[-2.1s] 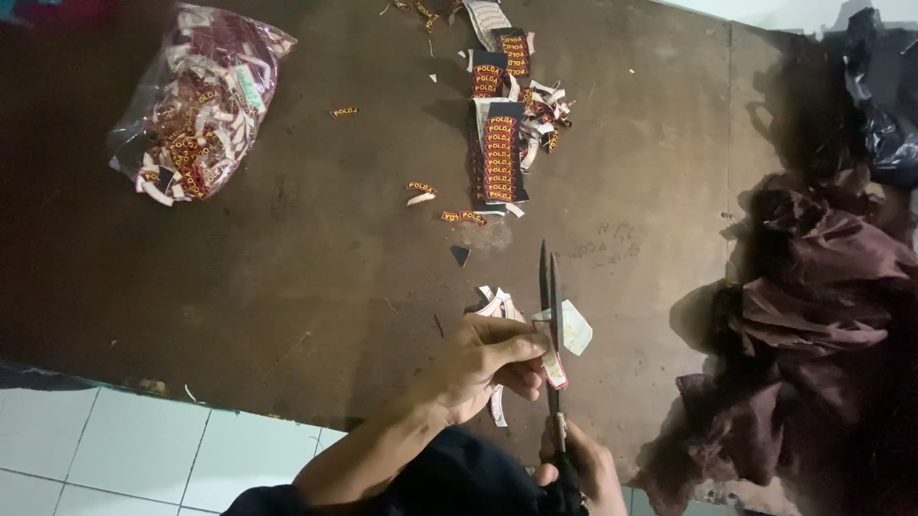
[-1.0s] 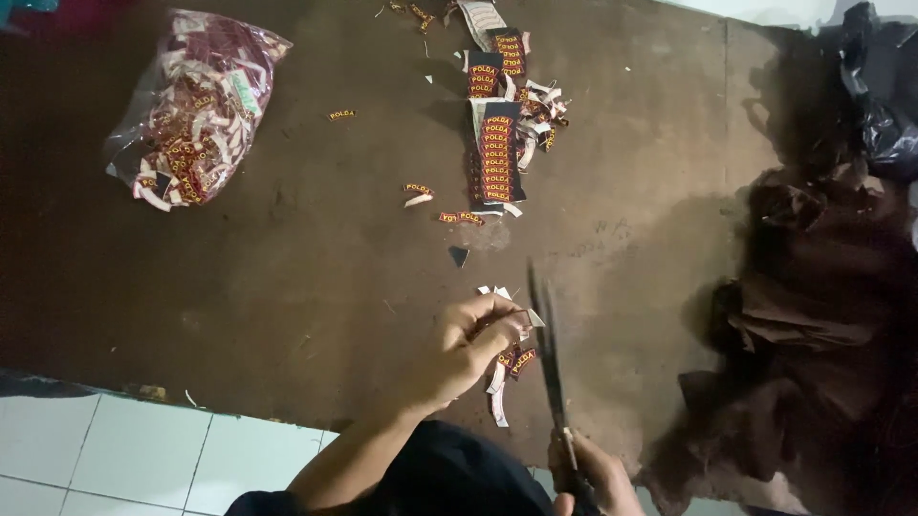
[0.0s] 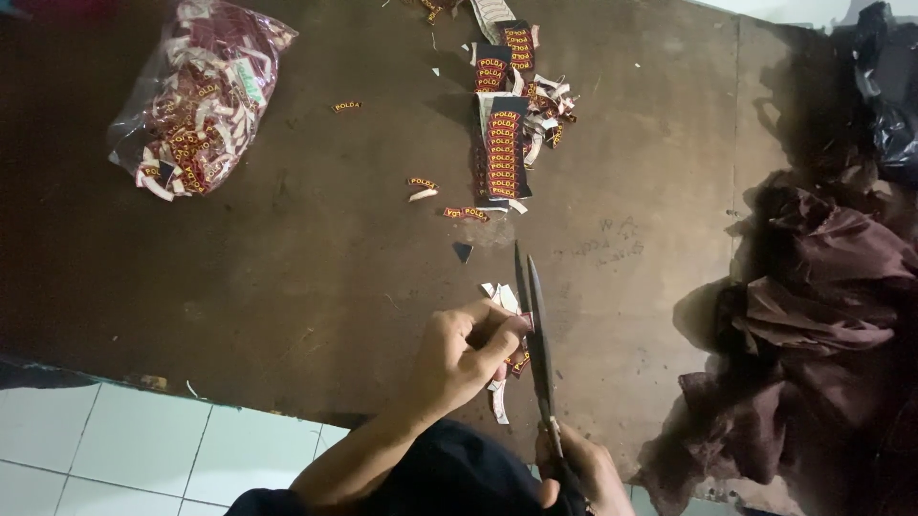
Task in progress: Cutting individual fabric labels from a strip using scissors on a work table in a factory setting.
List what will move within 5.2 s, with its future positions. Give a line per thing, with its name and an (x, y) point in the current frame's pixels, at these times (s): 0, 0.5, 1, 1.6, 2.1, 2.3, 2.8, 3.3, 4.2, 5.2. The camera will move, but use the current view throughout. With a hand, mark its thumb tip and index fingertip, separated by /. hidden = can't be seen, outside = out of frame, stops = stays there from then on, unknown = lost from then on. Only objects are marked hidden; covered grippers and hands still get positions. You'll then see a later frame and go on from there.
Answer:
large black scissors: (545, 397) (546, 397) (544, 395) (596, 375) (588, 392) (580, 396) (556, 402) (546, 409) (564, 347) (521, 416)
curved white-backed fabric label: (519, 322) (522, 324) (518, 326) (412, 298) (370, 313) stops
curved white-backed fabric label: hidden hidden hidden hidden hidden hidden hidden (463, 324) (466, 405) (455, 337)
left hand: (525, 326)/(521, 346) (514, 332)/(527, 333) (517, 331)/(509, 357) (422, 285)/(425, 282) (438, 314)/(442, 303) (477, 353)/(470, 335) (455, 352)/(457, 341) (457, 347)/(455, 339) (476, 412)/(478, 408) (487, 346)/(491, 347)
right hand: (549, 479)/(553, 474) (549, 485)/(553, 474) (535, 468)/(546, 469) (574, 432)/(579, 436) (566, 439)/(563, 452) (557, 445)/(561, 461) (533, 444)/(537, 465) (527, 445)/(532, 469) (512, 401)/(524, 405) (531, 515)/(532, 495)

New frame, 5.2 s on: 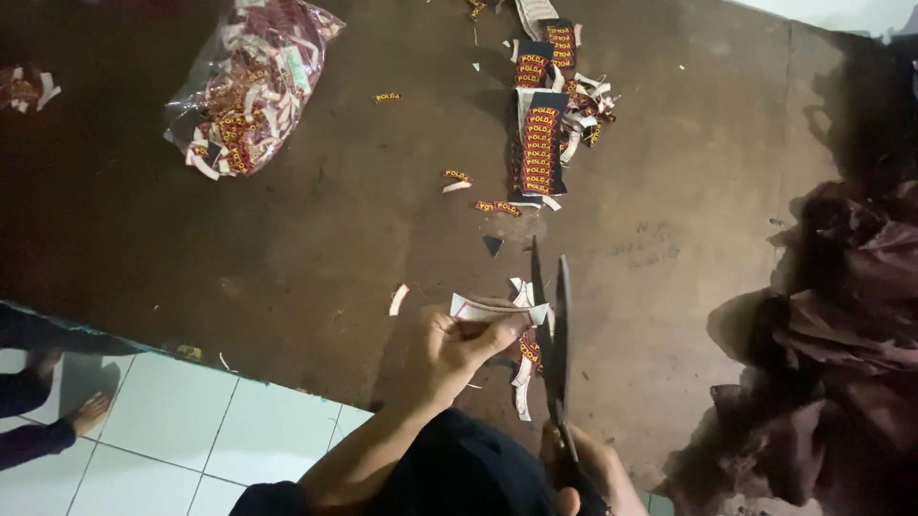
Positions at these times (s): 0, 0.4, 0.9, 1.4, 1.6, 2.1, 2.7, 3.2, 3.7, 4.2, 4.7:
large black scissors: (556, 397) (554, 392) (557, 391) (560, 389) (558, 390) (560, 393) (555, 404) (541, 404) (558, 396) (536, 399) (537, 401)
curved white-backed fabric label: (496, 310) (499, 303) (500, 303) (502, 300) (501, 298) (505, 297) (481, 286) (493, 298) (510, 297) (503, 295) (506, 304)
left hand: (529, 319)/(531, 322) (529, 315)/(541, 318) (522, 321)/(538, 311) (524, 319)/(538, 308) (522, 318)/(536, 308) (532, 310)/(545, 315) (496, 287)/(508, 292) (489, 298)/(489, 275) (500, 311)/(511, 287) (502, 310)/(493, 288) (501, 316)/(502, 298)
right hand: (567, 492)/(563, 480) (552, 468)/(563, 474) (548, 467)/(568, 472) (557, 470)/(572, 472) (550, 471)/(571, 470) (546, 462)/(562, 461) (544, 458)/(551, 470) (531, 460)/(536, 462) (552, 460)/(542, 453) (543, 475)/(540, 443) (536, 476)/(555, 482)

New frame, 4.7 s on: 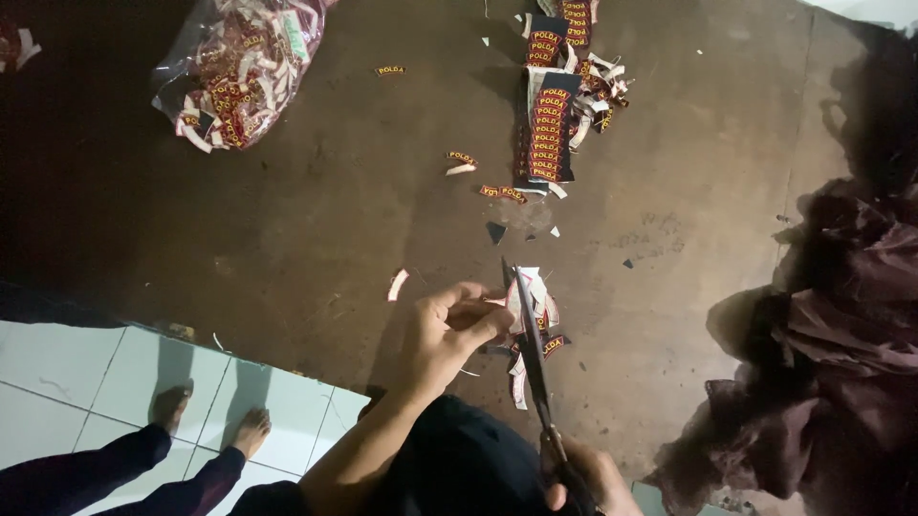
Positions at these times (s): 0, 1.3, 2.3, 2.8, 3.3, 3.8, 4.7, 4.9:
large black scissors: (542, 401) (545, 389) (556, 385) (559, 384) (562, 385) (564, 389) (572, 385) (572, 382)
curved white-backed fabric label: (516, 304) (526, 307) (537, 313) (549, 331) (554, 341) (560, 349) (569, 353) (560, 342)
left hand: (512, 317)/(513, 297) (527, 325)/(526, 312) (530, 316)/(529, 333) (542, 328)/(555, 343) (548, 331)/(554, 346) (544, 320)/(546, 328) (560, 328)/(567, 331) (552, 320)/(552, 321)
right hand: (541, 479)/(557, 482) (544, 467)/(548, 462) (539, 451)/(557, 461) (538, 449)/(553, 451) (550, 452)/(555, 447) (551, 454)/(561, 464) (545, 443)/(562, 447) (550, 439)/(553, 429)

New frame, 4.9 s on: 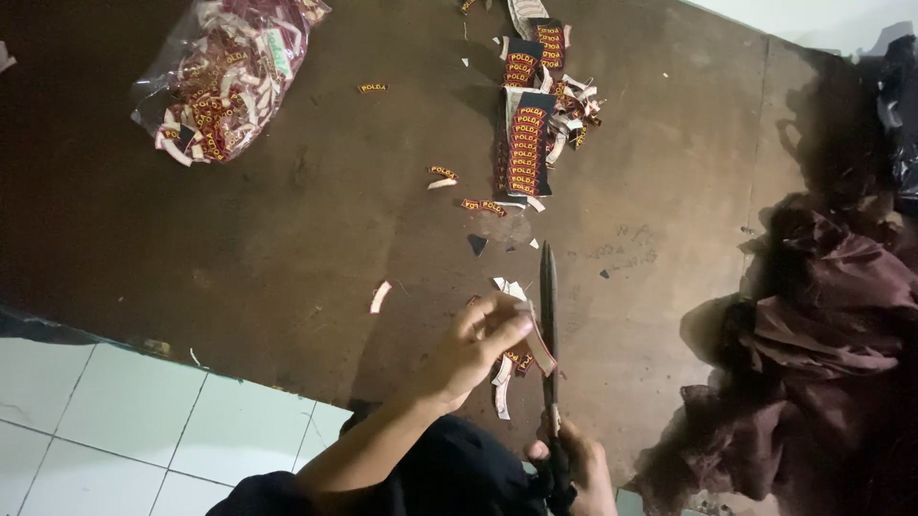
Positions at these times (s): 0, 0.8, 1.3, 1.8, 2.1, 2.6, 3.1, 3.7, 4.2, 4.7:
large black scissors: (552, 387) (538, 399) (537, 397) (536, 394) (534, 395) (567, 386) (557, 386) (541, 403) (535, 392) (532, 392)
curved white-backed fabric label: (538, 345) (516, 318) (514, 317) (511, 315) (508, 316) (423, 290) (400, 292) stops
curved white-backed fabric label: hidden hidden hidden hidden hidden (480, 315) (476, 314) (475, 272) (490, 297) (491, 306)
left hand: (530, 324)/(531, 325) (517, 319)/(516, 330) (516, 317)/(517, 327) (514, 317)/(514, 328) (510, 316)/(514, 325) (430, 275)/(431, 274) (464, 309)/(470, 299) (486, 285)/(481, 284) (510, 302)/(512, 299) (517, 313)/(519, 313)
right hand: (531, 443)/(534, 434) (533, 471)/(545, 473) (530, 467)/(539, 471) (529, 462)/(538, 469) (522, 461)/(535, 464) (550, 436)/(553, 439) (538, 437)/(542, 446) (524, 449)/(527, 464) (531, 457)/(534, 463) (529, 464)/(532, 466)

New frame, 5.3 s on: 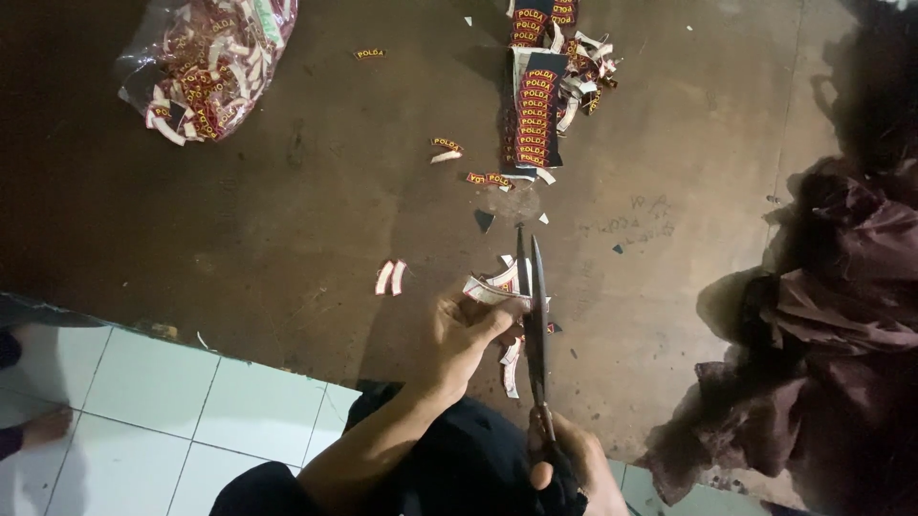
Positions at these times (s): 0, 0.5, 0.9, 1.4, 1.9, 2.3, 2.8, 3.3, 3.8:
curved white-backed fabric label: (495, 292) (497, 291) (494, 277) (517, 282) (515, 290) (513, 292) (513, 292) (512, 289) (518, 300)
left hand: (527, 302)/(524, 287) (521, 302)/(526, 300) (496, 286)/(507, 284) (507, 298)/(495, 287) (506, 304)/(459, 313) (501, 302)/(454, 313) (502, 303)/(457, 319) (502, 298)/(453, 319) (516, 310)/(454, 329)
right hand: (538, 455)/(541, 456) (530, 455)/(546, 460) (535, 443)/(540, 446) (535, 468)/(522, 457) (536, 471)/(540, 468) (527, 464)/(544, 471) (524, 468)/(536, 465) (522, 465)/(541, 464) (525, 462)/(542, 459)

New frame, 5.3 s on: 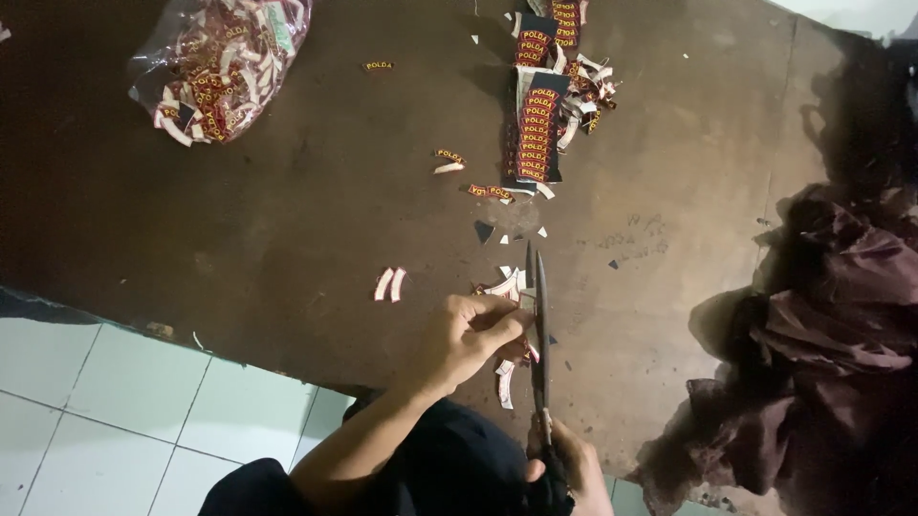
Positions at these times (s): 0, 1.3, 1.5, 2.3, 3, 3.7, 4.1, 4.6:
large black scissors: (542, 391) (547, 387) (547, 388) (544, 400) (541, 394) (543, 389) (574, 374) (579, 377)
curved white-backed fabric label: (529, 330) (544, 346) (545, 347) (530, 313) (521, 312) (513, 307) (473, 288) (381, 283)
left hand: (529, 316)/(535, 334) (539, 330)/(547, 349) (542, 334)/(548, 349) (527, 319)/(524, 333) (519, 318)/(521, 331) (515, 306)/(519, 325) (471, 299)/(477, 267) (431, 273)/(427, 243)
right hand: (527, 454)/(537, 458) (521, 445)/(539, 455) (516, 445)/(540, 455) (544, 475)/(541, 475) (534, 465)/(550, 470) (525, 450)/(539, 455) (561, 438)/(559, 432) (557, 410)/(555, 434)

